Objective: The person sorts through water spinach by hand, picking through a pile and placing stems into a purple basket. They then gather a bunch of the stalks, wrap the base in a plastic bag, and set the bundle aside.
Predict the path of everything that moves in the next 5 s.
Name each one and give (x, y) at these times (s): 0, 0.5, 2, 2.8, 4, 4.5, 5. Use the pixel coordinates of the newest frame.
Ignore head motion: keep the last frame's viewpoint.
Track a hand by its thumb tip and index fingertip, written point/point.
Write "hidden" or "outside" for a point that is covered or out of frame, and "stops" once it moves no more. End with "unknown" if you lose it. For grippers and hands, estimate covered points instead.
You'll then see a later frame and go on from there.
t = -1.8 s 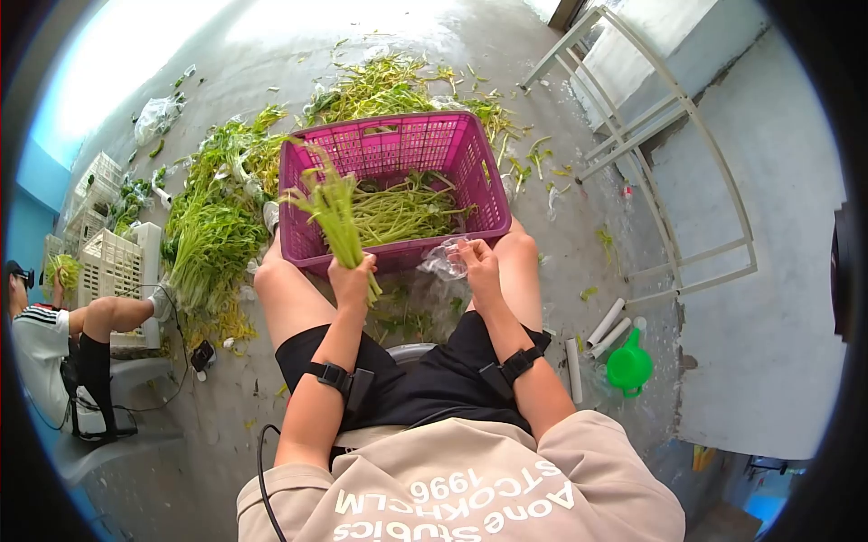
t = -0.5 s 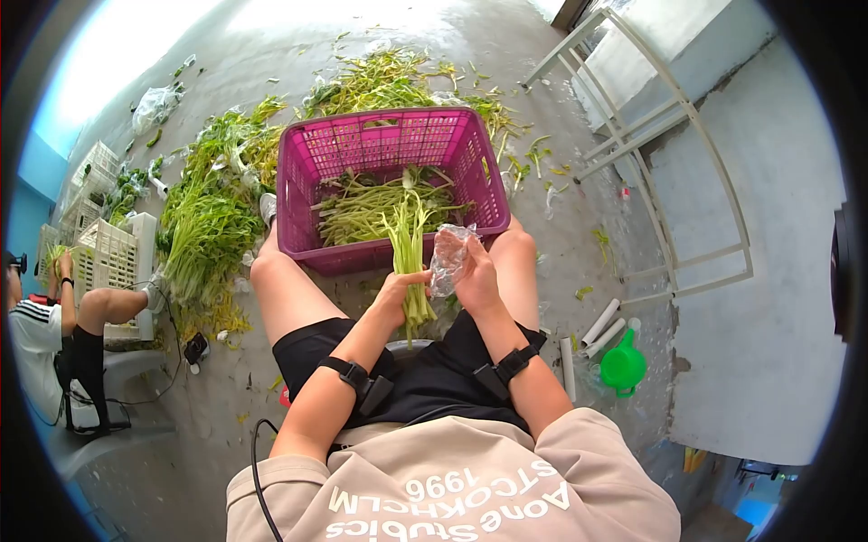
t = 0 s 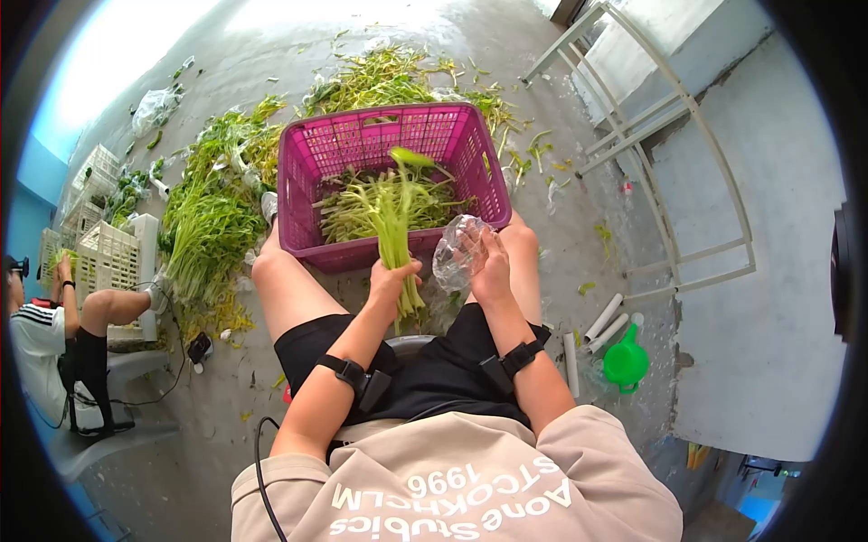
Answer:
bunch of water spinach stalks: (395, 237) (352, 234) (425, 239) (430, 233) (425, 228) (430, 228) (416, 234)
clear plastic bag: (458, 251) (431, 296) (437, 305) (438, 301) (431, 305) (437, 306) (431, 311)
left hand: (420, 266)/(411, 257) (364, 231)/(369, 222) (420, 258)/(420, 257) (405, 263)/(410, 255) (394, 242)/(406, 243) (404, 245)/(419, 249) (398, 243)/(407, 247)
right hand: (485, 231)/(480, 229) (407, 282)/(407, 286) (421, 275)/(415, 268) (422, 270)/(420, 263) (407, 276)/(409, 261) (414, 273)/(416, 257) (408, 280)/(408, 267)

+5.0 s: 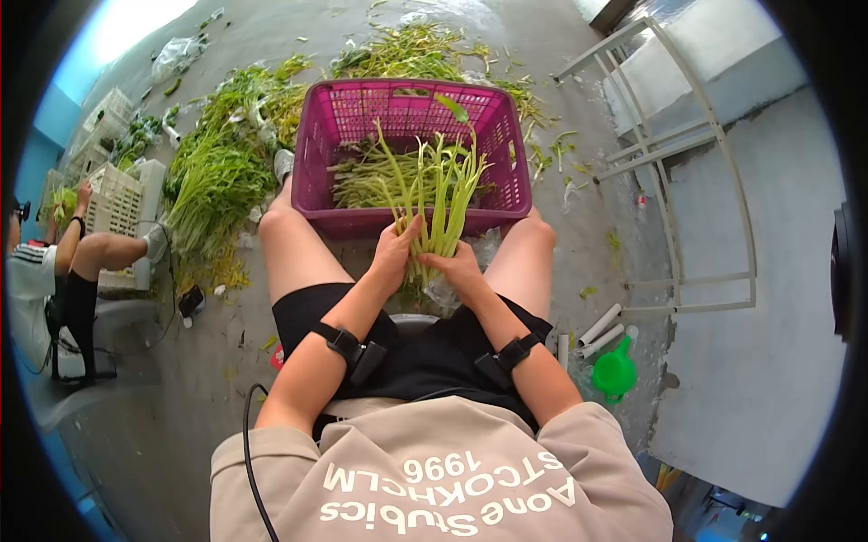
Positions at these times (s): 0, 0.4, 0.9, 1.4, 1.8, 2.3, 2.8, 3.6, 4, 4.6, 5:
bunch of water spinach stalks: (437, 210) (431, 210) (379, 197) (417, 201) (419, 205) (414, 213) (411, 204) (409, 200) (404, 201) (397, 198) (407, 200)
clear plastic bag: (441, 291) (441, 295) (444, 285) (459, 264) (455, 252) (459, 250) (471, 237) (450, 230) (456, 231) (456, 238) (454, 244)
left hand: (417, 217)/(425, 223) (421, 212)/(432, 214) (410, 217)/(406, 211) (442, 250)/(436, 223) (439, 253)/(434, 226) (433, 251)/(429, 233) (436, 240)/(429, 222) (432, 224)/(427, 217) (426, 221)/(421, 215) (418, 213)/(415, 212) (426, 220)/(423, 211)
right hand: (423, 256)/(424, 243) (418, 265)/(416, 253) (428, 246)/(424, 254) (456, 230)/(451, 237) (459, 229)/(456, 231) (462, 231)/(461, 236) (485, 221)/(470, 234) (445, 239)/(432, 230) (437, 247)/(435, 245) (438, 251)/(426, 246) (425, 259)/(442, 241)

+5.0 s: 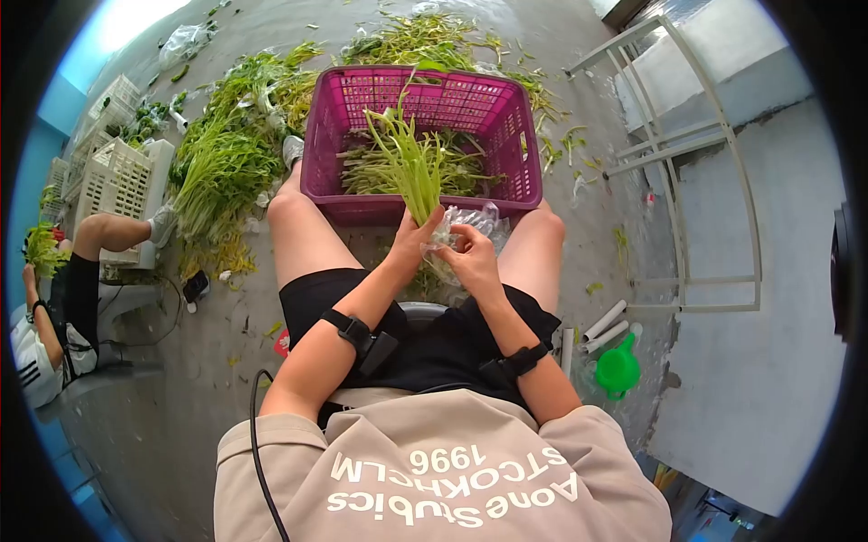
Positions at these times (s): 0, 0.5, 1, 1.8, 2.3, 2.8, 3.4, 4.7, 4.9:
bunch of water spinach stalks: (419, 187) (439, 188) (482, 190) (533, 213) (531, 220) (511, 200) (506, 200) (514, 217) (517, 219)
clear plastic bag: (465, 233) (455, 240) (456, 268) (476, 217) (480, 217) (459, 234) (456, 238) (473, 235) (476, 231)
left hand: (437, 208)/(435, 199) (447, 217)/(453, 208) (457, 223)/(457, 206) (457, 229)/(453, 232) (457, 238)/(454, 239) (441, 220)/(444, 210) (449, 211)/(450, 216) (477, 261)/(479, 255) (471, 262)/(479, 253)
right hand: (436, 246)/(452, 229) (432, 254)/(447, 225) (450, 249)/(451, 228) (497, 214)/(498, 212) (505, 213)/(504, 211) (481, 223)/(480, 216) (465, 222)/(466, 219) (501, 203)/(485, 216) (516, 202)/(498, 215)

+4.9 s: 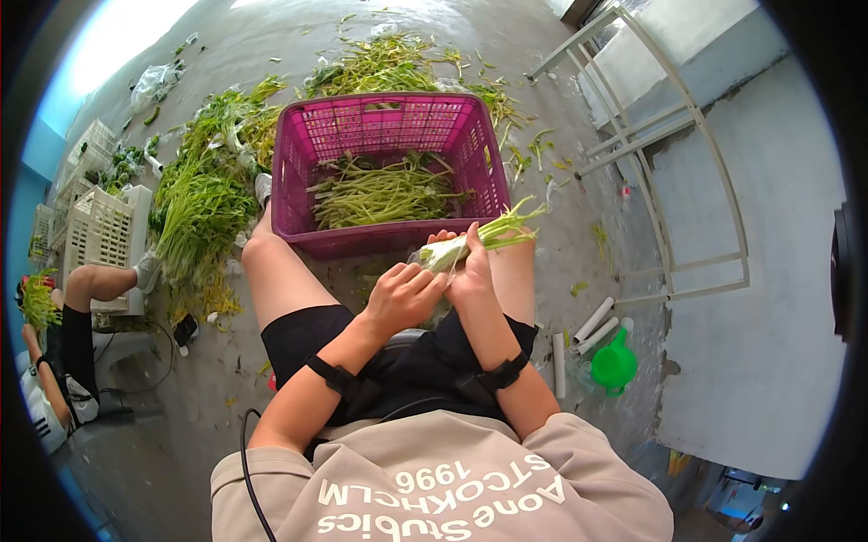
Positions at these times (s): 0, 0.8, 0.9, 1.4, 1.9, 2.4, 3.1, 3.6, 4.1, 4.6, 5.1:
bunch of water spinach stalks: (481, 237) (487, 228) (487, 228) (484, 226) (495, 217) (488, 205) (445, 191) (458, 186) (642, 201) (547, 253) (547, 253)
clear plastic bag: (441, 255) (457, 250) (456, 253) (455, 264) (453, 267) (447, 270) (423, 252) (429, 247) (618, 237) (544, 281) (544, 281)
left hand: (438, 287)/(443, 278) (430, 269)/(427, 263) (431, 267)/(426, 255) (430, 273)/(432, 272) (428, 274)/(433, 266) (428, 276)/(431, 261) (432, 275)/(427, 245) (435, 268)/(428, 241) (425, 274)/(428, 271) (417, 263)/(421, 264) (351, 181)/(357, 180)
right hand: (479, 220)/(462, 236) (488, 217)/(472, 220) (483, 218)/(471, 221) (471, 225)/(465, 227) (460, 228)/(466, 222) (447, 236)/(455, 227) (417, 247)/(425, 230) (427, 245)/(431, 224) (611, 224)/(625, 225) (531, 302)/(537, 303) (527, 192)/(526, 193)

